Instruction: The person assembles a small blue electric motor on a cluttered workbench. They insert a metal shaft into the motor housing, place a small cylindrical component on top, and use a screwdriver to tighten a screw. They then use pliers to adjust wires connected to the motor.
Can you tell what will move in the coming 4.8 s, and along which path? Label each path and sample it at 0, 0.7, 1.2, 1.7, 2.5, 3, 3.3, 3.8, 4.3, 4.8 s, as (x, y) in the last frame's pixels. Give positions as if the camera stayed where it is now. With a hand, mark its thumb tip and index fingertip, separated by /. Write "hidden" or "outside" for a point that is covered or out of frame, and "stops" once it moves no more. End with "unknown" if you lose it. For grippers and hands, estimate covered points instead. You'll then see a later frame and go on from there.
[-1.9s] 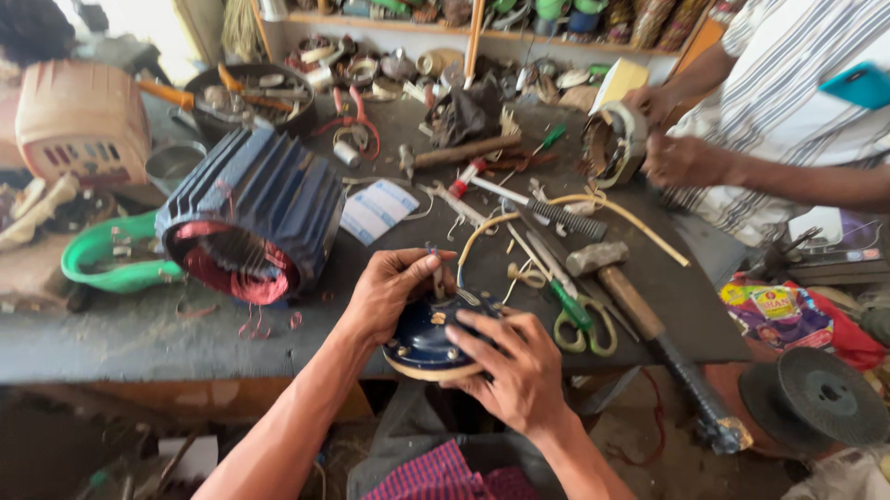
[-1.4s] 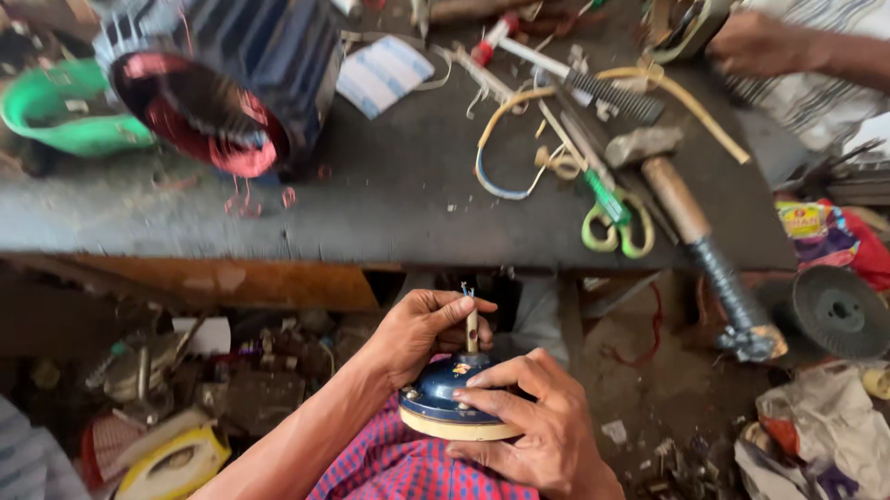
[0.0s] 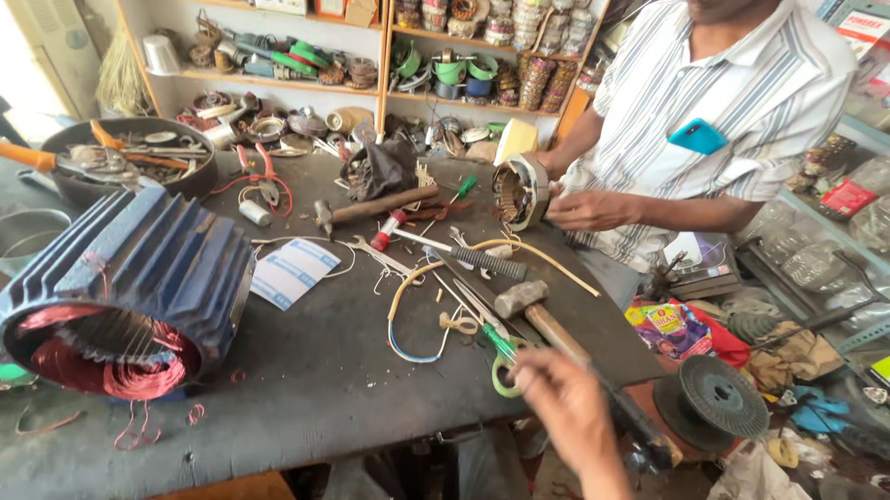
small yellow screwdriver: hidden hidden hidden (520, 320) (520, 320) (563, 296) (470, 432) outside outside outside
left hand: (411, 445)/(434, 451) (405, 458)/(433, 470) (393, 497)/(415, 488) (398, 499)/(413, 477) (406, 496)/(427, 499) (407, 491)/(428, 497) (411, 492)/(430, 498) (414, 490)/(430, 493) stops
right hand: (524, 378)/(516, 366) (461, 490)/(454, 476) (399, 492)/(400, 487) (405, 492)/(398, 484) (546, 345)/(547, 336) (600, 293)/(593, 271) (544, 437)/(545, 394) outside/(469, 477) outside/(460, 499) outside

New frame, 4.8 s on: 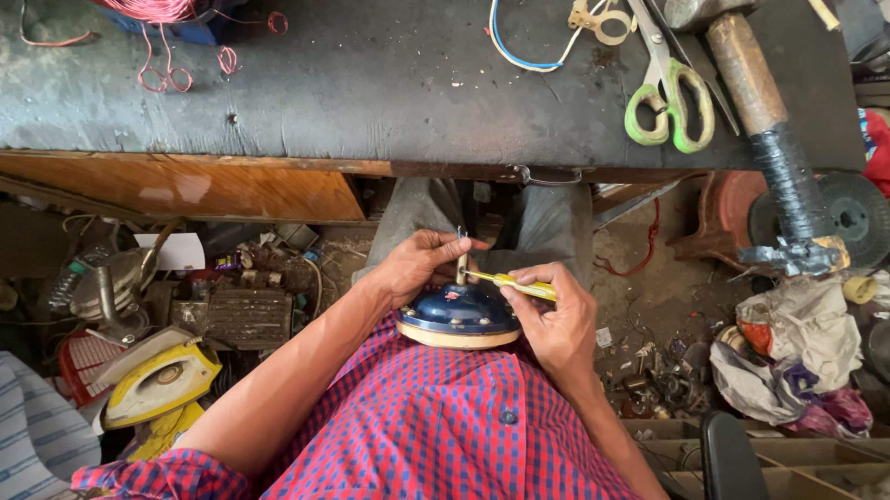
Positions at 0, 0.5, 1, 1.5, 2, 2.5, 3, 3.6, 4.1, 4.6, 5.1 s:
small yellow screwdriver: (517, 285) (521, 280) (511, 283) (496, 279) (491, 270) (503, 267) (513, 273) (513, 269) (509, 273) (508, 277) (505, 271)
left hand: (467, 241)/(485, 249) (468, 242)/(486, 250) (472, 243)/(488, 252) (470, 243)/(487, 250) (471, 245)/(486, 254) (467, 241)/(483, 236) (487, 198)/(504, 206) (478, 175)/(517, 223) stops
right hand: (507, 286)/(521, 277) (507, 284)/(509, 267) (501, 284)/(508, 274) (483, 279)/(501, 280) (483, 276)/(493, 271) (504, 279)/(500, 267) (497, 291)/(503, 274) (507, 286)/(504, 263) (512, 294)/(508, 272) (499, 290)/(510, 281) (495, 281)/(518, 282)

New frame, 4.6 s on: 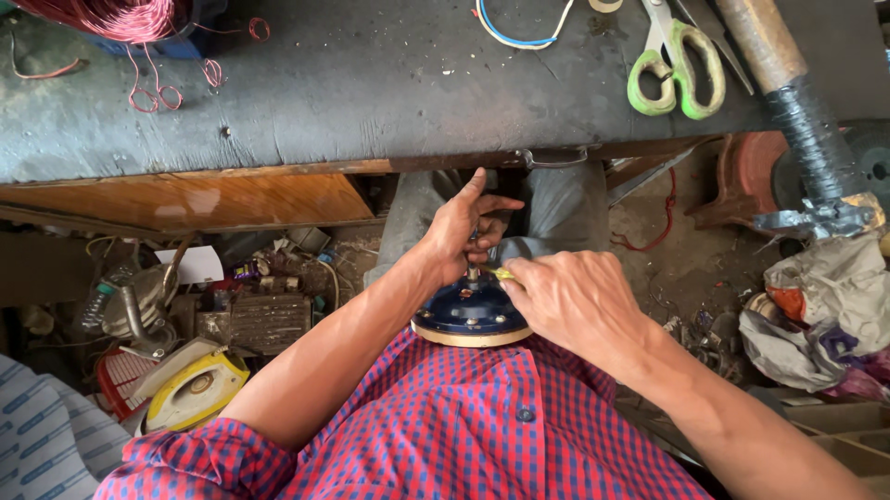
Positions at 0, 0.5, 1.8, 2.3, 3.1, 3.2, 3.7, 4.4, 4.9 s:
right hand: (505, 282)/(517, 272) (500, 273)/(524, 272) (498, 290)/(512, 276) (496, 279)/(510, 275) (529, 282)/(500, 264) (529, 283)/(499, 265) (513, 302)/(498, 268) (526, 284)/(495, 266) (507, 294)/(500, 262)

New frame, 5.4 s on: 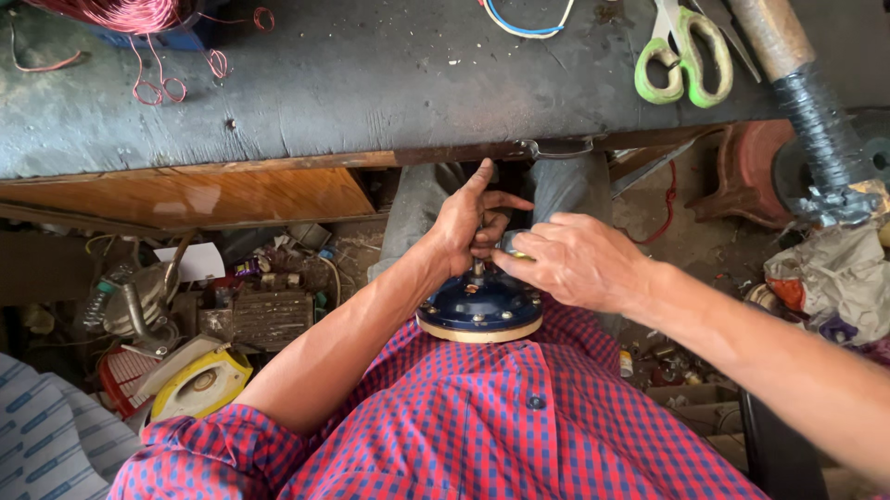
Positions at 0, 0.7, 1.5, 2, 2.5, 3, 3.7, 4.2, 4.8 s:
small yellow screwdriver: (517, 254) (512, 266) (525, 254) (511, 256) (513, 251) (516, 250) (503, 259) stops
left hand: (485, 159)/(529, 212) (488, 160)/(531, 212) (486, 157)/(533, 211) (486, 157)/(532, 211) (484, 161)/(531, 205) (482, 224)/(482, 211) (481, 237)/(479, 206) (481, 237)/(477, 208) (462, 262)/(455, 204)
right hand: (530, 266)/(501, 252) (516, 277)/(511, 258) (537, 269)/(509, 251) (525, 264)/(516, 253) (525, 257)/(513, 248) (521, 256)/(511, 245) (515, 266)/(509, 253) stops

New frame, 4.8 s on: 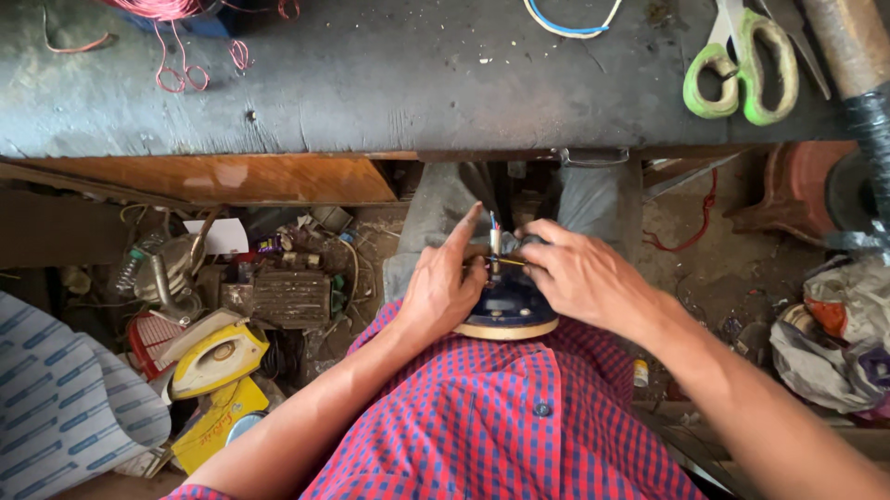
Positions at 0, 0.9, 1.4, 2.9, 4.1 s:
small yellow screwdriver: (516, 261) (511, 261) (512, 263) (537, 235) (527, 241)
left hand: (476, 263)/(474, 203) (465, 270)/(454, 190) (470, 269)/(461, 193) (485, 282)/(461, 190) (491, 275)/(467, 188)
right hand: (527, 270)/(527, 260) (525, 275)/(527, 270) (537, 284)/(510, 261) (540, 241)/(541, 230) (512, 262)/(528, 244)

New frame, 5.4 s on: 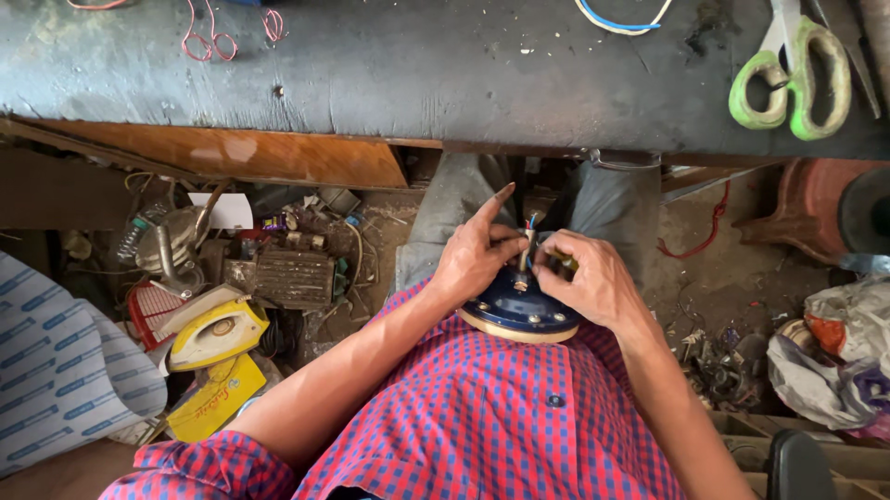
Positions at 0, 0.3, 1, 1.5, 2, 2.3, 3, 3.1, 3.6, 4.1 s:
small yellow screwdriver: (562, 258) (565, 250) (582, 280) (591, 256) (581, 287) (574, 285) (556, 275) (550, 269) (568, 270) (573, 271)
left hand: (521, 245)/(508, 182) (522, 242)/(508, 181) (529, 233)/(544, 224) (531, 235)/(542, 238) (532, 233)/(543, 239) (531, 234)/(544, 238) (528, 232)/(544, 237) (529, 234)/(543, 237) (527, 232)/(544, 236) (541, 238)/(532, 251)
right hand: (534, 269)/(541, 256) (533, 258)/(538, 243) (545, 276)/(548, 266) (575, 277)/(583, 230) (572, 287)/(573, 268) (566, 285)/(565, 268) (557, 284)/(557, 266) (553, 287)/(553, 269) (561, 273)/(556, 257) (563, 278)/(566, 263)

